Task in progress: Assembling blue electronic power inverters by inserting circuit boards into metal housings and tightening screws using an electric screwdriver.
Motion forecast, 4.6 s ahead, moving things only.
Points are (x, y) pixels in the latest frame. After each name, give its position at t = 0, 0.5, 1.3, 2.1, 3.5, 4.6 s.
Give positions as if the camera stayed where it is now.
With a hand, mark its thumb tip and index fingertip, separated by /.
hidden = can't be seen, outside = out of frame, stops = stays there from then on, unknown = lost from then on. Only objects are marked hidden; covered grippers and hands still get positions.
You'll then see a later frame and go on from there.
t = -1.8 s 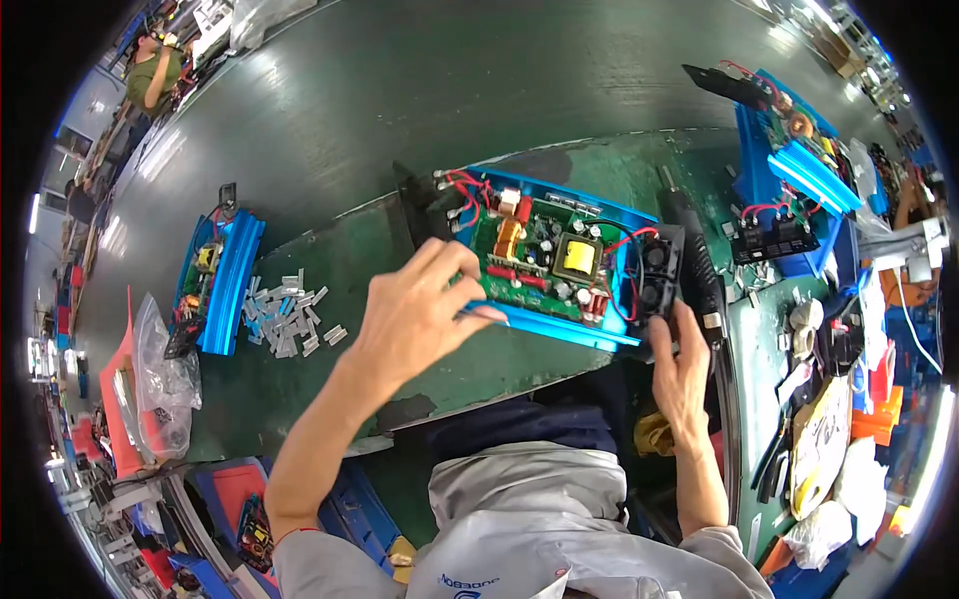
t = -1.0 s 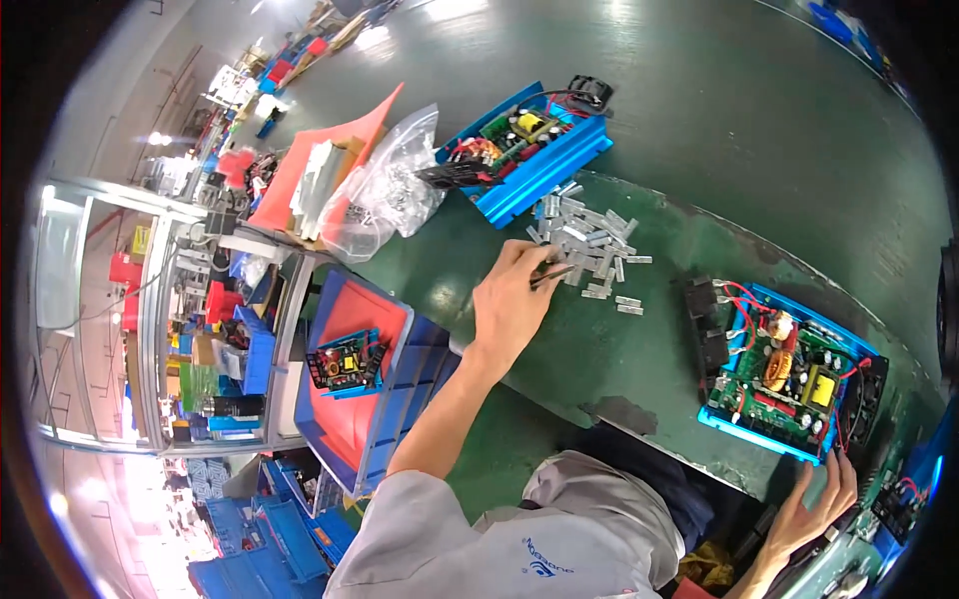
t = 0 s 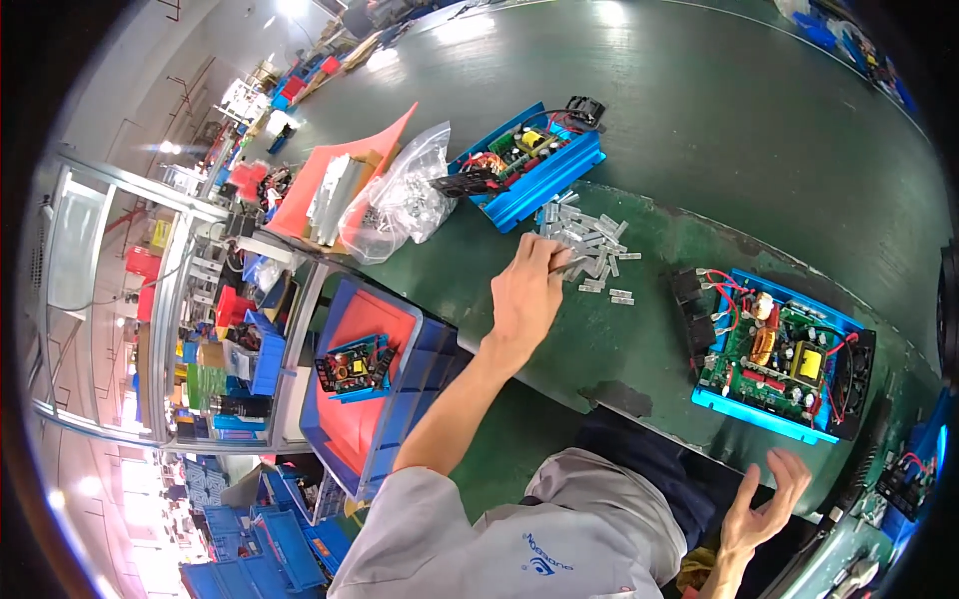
metal tweezers: (563, 265) (680, 410) (731, 398) (735, 366) (731, 373) (727, 412)
black electric screwdriver: (865, 457) (865, 457) (865, 457) (838, 484) (729, 512) (735, 516)
small metal clamp strip: (584, 258) (712, 419) (766, 456) (787, 408) hidden hidden
left hand: (552, 265)/(554, 250) (684, 406)/(681, 397) (753, 417)/(756, 395) (759, 386)/(762, 378) (758, 396)/(765, 391) (763, 423)/(784, 406)
right hand: (753, 469)/(766, 456) (707, 452)/(720, 428) (764, 464)/(763, 449) (805, 503)/(840, 493) (736, 529)/(687, 510) (747, 550)/(681, 531)

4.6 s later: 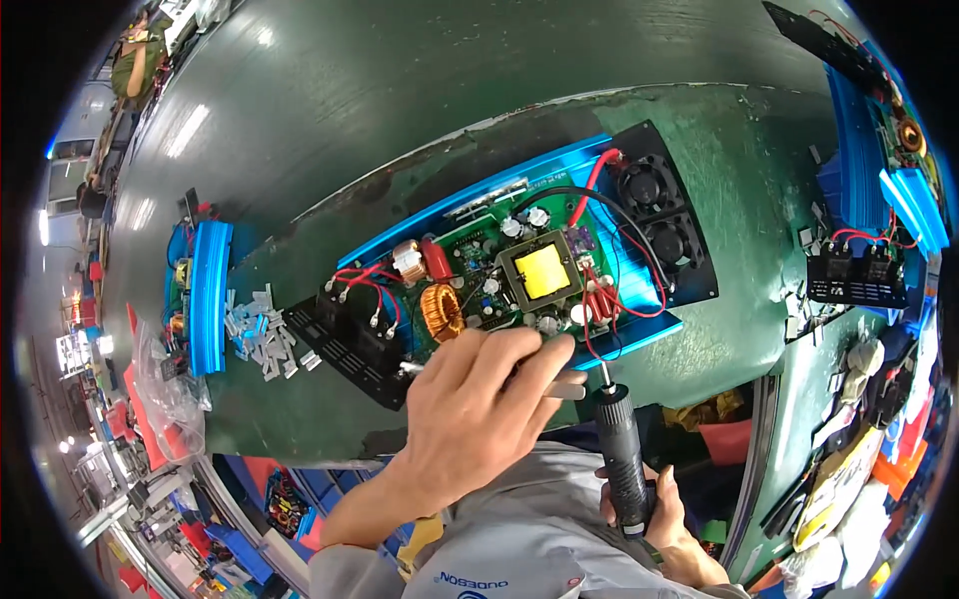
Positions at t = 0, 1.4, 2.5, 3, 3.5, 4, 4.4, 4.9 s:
metal tweezers: (502, 380) (353, 404) stops
black electric screwdriver: (620, 457) (663, 417) (548, 453) (547, 449) (553, 466) (559, 468) (563, 469) (602, 451)
small metal clamp strip: hidden (238, 358) hidden (494, 339) (496, 354) (499, 352) hidden hidden
left hand: (545, 380)/(555, 348) (251, 373)/(239, 359) (227, 366)/(223, 354) (456, 347)/(465, 338) (473, 363)/(470, 352) (458, 383)/(479, 363) (479, 398)/(485, 360) (265, 376)/(250, 363)
right hand: (673, 468)/(592, 474) (694, 435)/(650, 413) (581, 480)/(563, 448) (583, 477)/(562, 443) (601, 476)/(545, 477) (619, 473)/(545, 481) (608, 472)/(543, 480) (641, 463)/(595, 447)

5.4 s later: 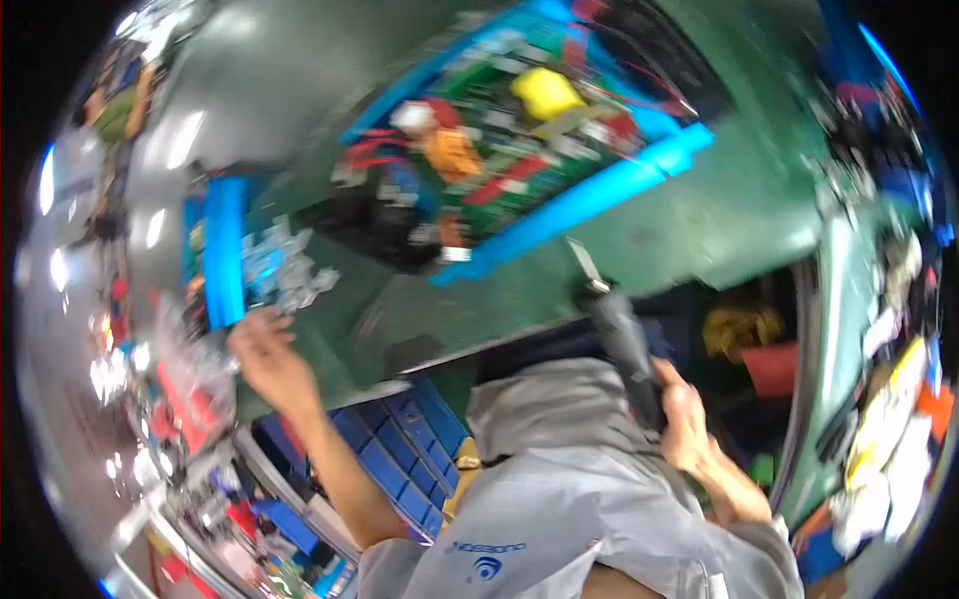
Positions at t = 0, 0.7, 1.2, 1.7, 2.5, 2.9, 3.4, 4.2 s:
black electric screwdriver: (626, 352) (602, 339) (604, 348) (620, 356) (662, 346) (681, 341) (668, 336) (628, 330)
left hand: (259, 317)/(261, 311) (501, 191)/(500, 179) (502, 198)/(506, 183) (514, 260)/(533, 220) (560, 240)/(562, 178) (283, 295)/(272, 283) (272, 282)/(272, 271) (540, 174)/(545, 158)
right hand: (673, 389)/(630, 366) (652, 378)/(626, 341) (665, 355)/(600, 372) (681, 357)/(604, 382) (694, 347)/(622, 382) (717, 356)/(665, 352) (704, 362)/(660, 364) (679, 367)/(643, 346)

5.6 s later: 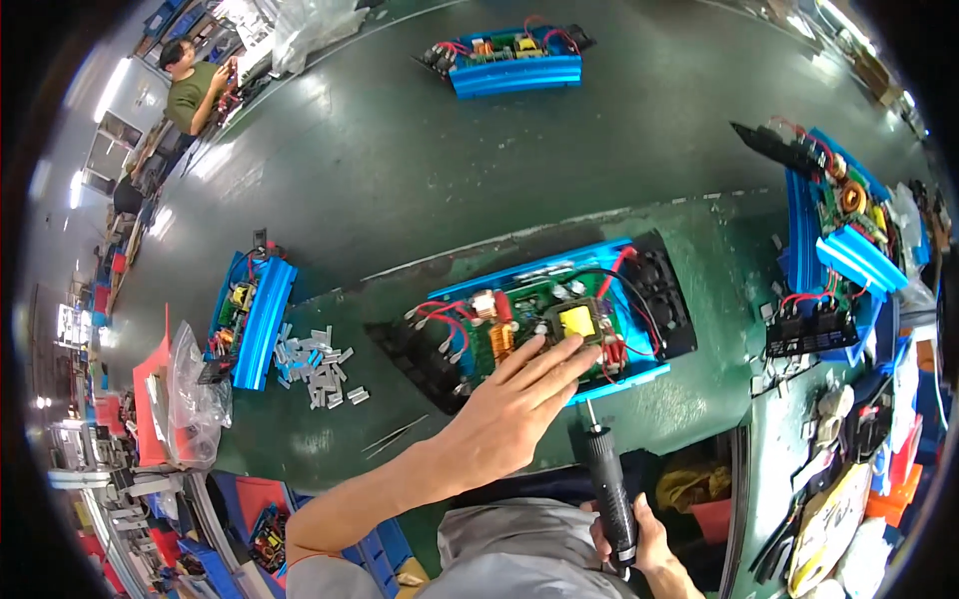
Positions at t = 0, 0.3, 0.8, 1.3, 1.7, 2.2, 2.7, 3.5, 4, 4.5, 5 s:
blue inverter housing with circuit board: (542, 325) (612, 190) (585, 92) stops
blue inverter housing with circuit board: (512, 63) (512, 63) (482, 64) (440, 69) (374, 115) (578, 386) (588, 390) (559, 376) stops
black electric screwdriver: (610, 491) (616, 494) (624, 458) (623, 450) (630, 461) (707, 496) (691, 331) stops
left hand: (548, 410)/(575, 380) (623, 235)/(642, 204) (491, 81)/(489, 67) (442, 90)/(434, 74) (397, 147)/(384, 116) (503, 390)/(508, 385) (554, 373)/(538, 349) (322, 376)/(298, 355) (295, 383)/(280, 367) (208, 401)/(198, 386) (213, 390)/(211, 393)
right hand: (643, 495)/(580, 507) (648, 505)/(615, 509) (645, 506)/(627, 500) (642, 500)/(619, 494) (665, 488)/(643, 474) (714, 498)/(693, 487) (726, 398)/(751, 360) (406, 393)/(374, 380) (336, 344)/(302, 333) (310, 366)/(279, 356) (327, 374)/(302, 360)

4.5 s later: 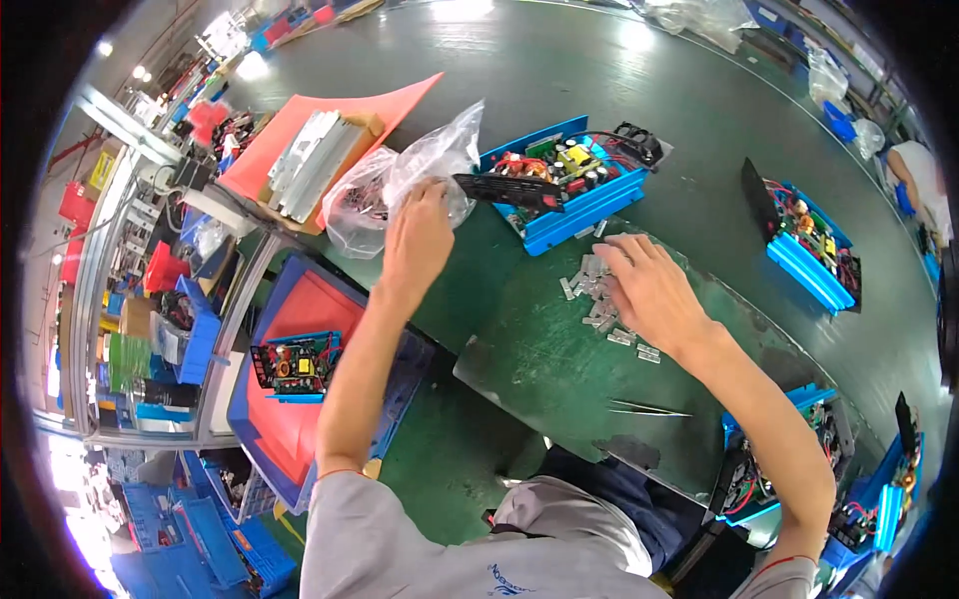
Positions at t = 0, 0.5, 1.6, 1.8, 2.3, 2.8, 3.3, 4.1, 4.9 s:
blue inverter housing with circuit board: (806, 243) (806, 243) (806, 243) (782, 198) (722, 172) stops
blue inverter housing with circuit board: (776, 452) (776, 452) (776, 452) (776, 452) (776, 452) (776, 452) (776, 452) (763, 414) (757, 407)
clear plastic bag of metal parts: (435, 172) (403, 180) (410, 189) (399, 200) (389, 195) (428, 187) (422, 198) stops
handful of small metal strips: hidden hidden hidden hidden hidden hidden (551, 283) (580, 323) (580, 323)
left hand: (435, 202)/(434, 179) (406, 192)/(395, 192) (429, 187)/(418, 192) (415, 195)/(405, 201) (404, 191)/(398, 175) (453, 200)/(437, 214) (556, 281)/(550, 271) (633, 357)/(634, 331) (648, 411)/(657, 391)
right hand: (612, 287)/(599, 253) (622, 308)/(617, 278) (743, 247)/(746, 228) (743, 227)/(754, 215) (762, 250)/(766, 228) (806, 383)/(814, 361) (767, 512)/(779, 494) (706, 465)/(729, 445) (741, 483)/(740, 482)

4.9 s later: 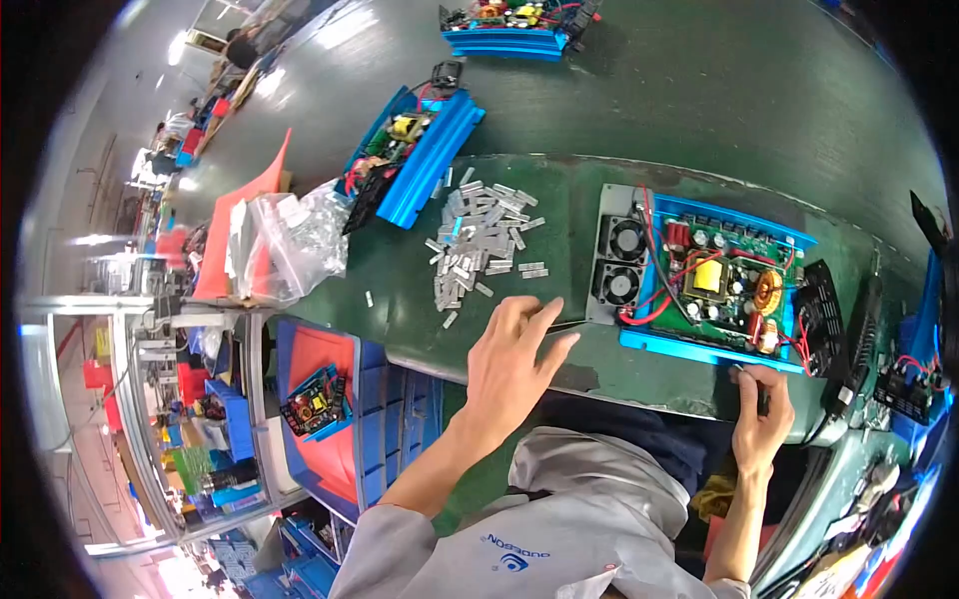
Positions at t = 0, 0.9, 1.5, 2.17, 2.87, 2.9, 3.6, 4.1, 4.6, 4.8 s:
metal tweezers: (563, 325) (690, 350) (688, 334) (684, 317) (681, 311) (679, 315) (694, 347) (690, 383) (700, 386) (702, 388)
black electric screwdriver: (860, 341) (860, 341) (860, 348) (695, 457) (705, 438) (706, 444) (706, 451) (691, 451) (680, 449) (681, 448)
small metal clamp strip: (737, 368) (725, 392) (728, 342) (700, 321) (712, 331) (712, 331) (724, 341) hidden hidden hidden
left hand: (563, 337)/(562, 312) (685, 361)/(689, 345) (678, 337)/(681, 325) (680, 312)/(681, 300) (683, 309)/(680, 296) (681, 311)/(677, 300) (686, 351)/(704, 337) (696, 365)/(713, 351) (676, 362)/(698, 335) (675, 360)/(698, 336)
right hand: (740, 379)/(739, 379) (723, 406)/(725, 394) (831, 386)/(859, 375) (643, 503)/(671, 470) (680, 474)/(665, 451) (698, 472)/(658, 457) (720, 484)/(645, 492) (656, 509)/(640, 485) (636, 505)/(632, 487) (635, 503)/(632, 487)

